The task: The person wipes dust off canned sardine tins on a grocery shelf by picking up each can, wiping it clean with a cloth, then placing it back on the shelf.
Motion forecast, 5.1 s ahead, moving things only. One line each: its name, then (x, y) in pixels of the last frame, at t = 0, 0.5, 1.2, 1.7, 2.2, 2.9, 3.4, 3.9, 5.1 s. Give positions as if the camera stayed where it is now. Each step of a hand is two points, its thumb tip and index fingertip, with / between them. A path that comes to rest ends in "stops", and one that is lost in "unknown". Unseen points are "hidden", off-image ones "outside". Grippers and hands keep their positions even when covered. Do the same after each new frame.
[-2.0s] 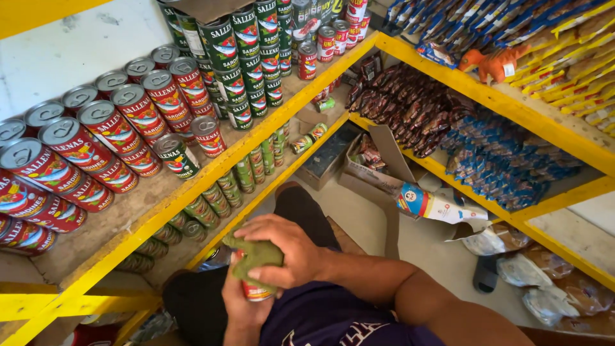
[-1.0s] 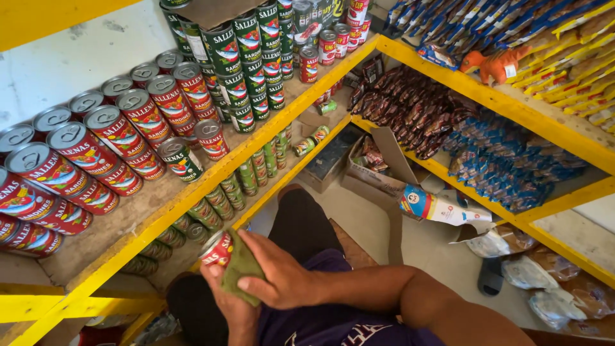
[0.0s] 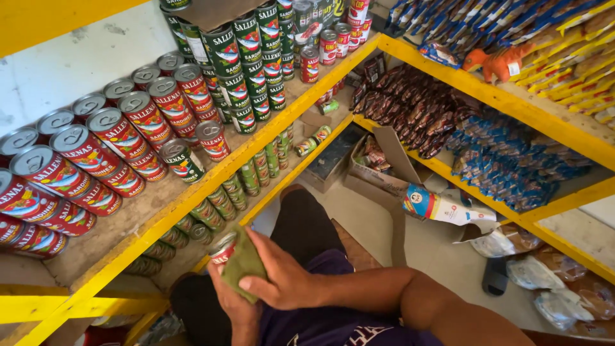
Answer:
red sardine can: (224, 252) (215, 254) (226, 263) (222, 265) (259, 279) (265, 276) (249, 266) (253, 263) hidden
olive green cloth: (244, 263) (234, 271) (243, 272) (246, 257) (233, 244) (250, 236) (255, 238) (258, 231) (250, 245)
left hand: (237, 266)/(227, 249) (207, 271)/(215, 249) (212, 265)/(237, 241) (198, 264)/(211, 243) (237, 264)/(228, 243) (244, 269)/(259, 244) (224, 256)/(247, 242) (265, 265)/(244, 252) (237, 263)/(236, 239)
right hand: (246, 282)/(249, 228) (238, 290)/(239, 231) (253, 291)/(245, 244) (249, 270)/(245, 231) (233, 242)/(229, 206) (255, 234)/(237, 210) (255, 255)/(237, 221) (258, 247)/(247, 216) (248, 268)/(247, 211)

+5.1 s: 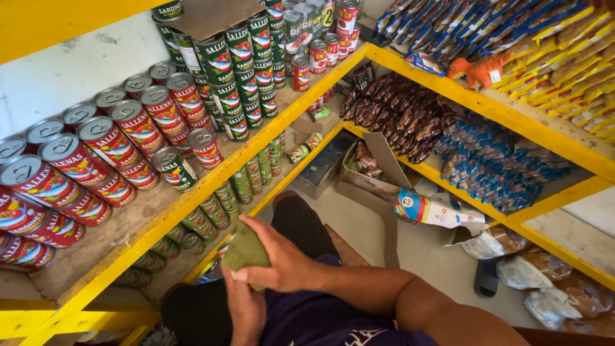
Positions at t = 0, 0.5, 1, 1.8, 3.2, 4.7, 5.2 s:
red sardine can: hidden (271, 278) (270, 279) (261, 274) (214, 257) (260, 265) (262, 273)
olive green cloth: (245, 250) (255, 244) (254, 243) (260, 243) (237, 268) (264, 235) (257, 243)
left hand: (233, 269)/(232, 245) (249, 269)/(264, 252) (248, 270)/(262, 249) (240, 265)/(276, 258) (204, 274)/(216, 248) (236, 265)/(273, 263) (275, 270)/(255, 254)
right hand: (244, 273)/(242, 216) (255, 259)/(243, 243) (254, 259)/(241, 239) (258, 256)/(241, 238) (244, 292)/(238, 248) (261, 249)/(247, 230) (257, 264)/(237, 234)

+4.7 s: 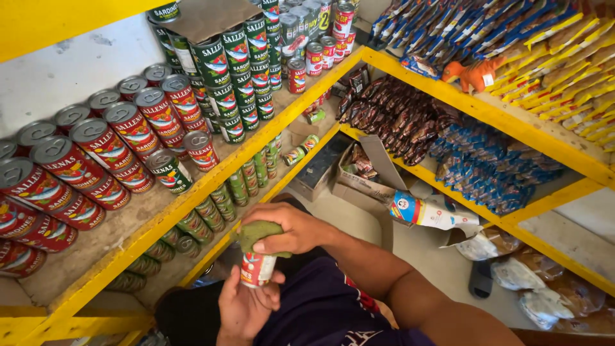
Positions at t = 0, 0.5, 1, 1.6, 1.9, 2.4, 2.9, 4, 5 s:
red sardine can: (257, 266) (259, 273) (238, 269) (257, 273) (225, 255) (221, 262) (209, 268) (208, 272) (253, 290)
olive green cloth: (259, 235) (253, 244) (241, 238) (244, 240) (248, 266) (246, 264) (246, 260) (245, 253) (244, 259)
left hand: (232, 266)/(269, 263) (272, 271)/(251, 255) (225, 271)/(238, 246) (243, 271)/(252, 247) (213, 266)/(236, 245) (210, 268)/(228, 247) (205, 273)/(220, 250) (218, 275)/(210, 258) (235, 270)/(256, 255)
right hand: (256, 249)/(243, 231) (254, 265)/(233, 235) (242, 261)/(235, 219) (233, 243)/(222, 219) (246, 274)/(239, 234) (243, 281)/(231, 246) (247, 278)/(251, 243) (245, 265)/(245, 252) (243, 277)/(231, 238)

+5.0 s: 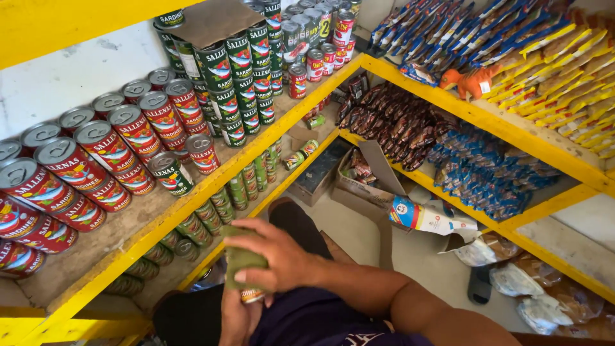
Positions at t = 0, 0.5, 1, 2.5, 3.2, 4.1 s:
red sardine can: (251, 292) (254, 301) (254, 289) (251, 281) (213, 273) (207, 272)
olive green cloth: (243, 259) (261, 271) (263, 260) (246, 241) (251, 272) (254, 268)
left hand: (233, 272)/(254, 257) (241, 277)/(264, 280) (234, 269)/(269, 272) (238, 279)/(234, 254) (209, 286)/(218, 257) (209, 282)/(208, 255)
right hand: (242, 278)/(231, 239) (254, 285)/(242, 267) (258, 269)/(243, 252) (240, 241)/(233, 205) (249, 281)/(233, 251) (251, 291)/(251, 241)

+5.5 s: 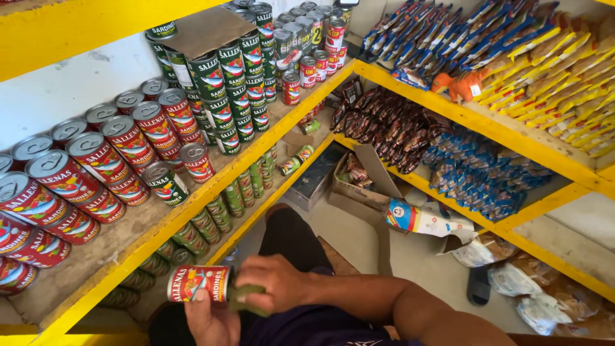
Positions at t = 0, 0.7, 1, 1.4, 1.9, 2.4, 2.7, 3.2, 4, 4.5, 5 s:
red sardine can: (200, 284) (256, 319) (250, 289) (253, 277) (260, 283) (254, 288) (257, 282) (256, 296) (262, 296) (209, 277) (212, 266)
olive green cloth: (246, 297) (261, 287) (261, 266) (269, 253) (269, 256) (250, 250) (248, 245) (266, 265) (262, 266) (225, 277) (224, 261)
left hand: (200, 293)/(200, 269) (240, 300)/(271, 287) (231, 279)/(257, 275) (256, 282)/(245, 263) (258, 287)/(246, 272) (238, 285)/(245, 262) (243, 281)/(251, 269) (234, 283)/(266, 276) (253, 297)/(263, 268) (212, 291)/(218, 265) (229, 278)/(219, 251)
right hand: (246, 293)/(241, 281) (264, 305)/(236, 284) (254, 278)/(243, 255) (262, 256)/(254, 241) (262, 260)/(253, 246) (242, 271)/(247, 224) (244, 262)/(244, 222) (264, 284)/(244, 267) (257, 281)/(242, 268) (228, 308)/(219, 262) (228, 283)/(219, 241)

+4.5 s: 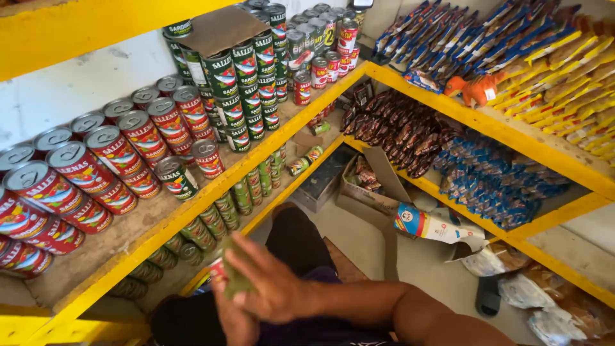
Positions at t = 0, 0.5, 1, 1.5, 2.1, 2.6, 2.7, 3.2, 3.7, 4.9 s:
red sardine can: (219, 269) (223, 258) (235, 242) (254, 294) (266, 279) (268, 266) (251, 248) (249, 263) (249, 271) (243, 290)
olive green cloth: (235, 269) (236, 253) (268, 229) (263, 263) (277, 246) (278, 224) (288, 213) (270, 255) (271, 241) (239, 259)
left hand: (222, 283)/(228, 259) (239, 271)/(230, 245) (219, 249)/(226, 225) (235, 269)/(265, 264) (243, 271)/(279, 275) (250, 268)/(271, 247) (242, 261)/(246, 234) (228, 258)/(242, 251) (263, 282)/(232, 260) (226, 280)/(224, 259)
right hand: (237, 300)/(230, 254) (239, 275)/(232, 233) (280, 224)/(271, 198) (264, 287)/(239, 253) (269, 259)/(259, 247) (272, 229)/(262, 216) (299, 199)/(283, 186) (264, 272)/(255, 235) (268, 242)/(254, 236) (228, 253)/(219, 228)

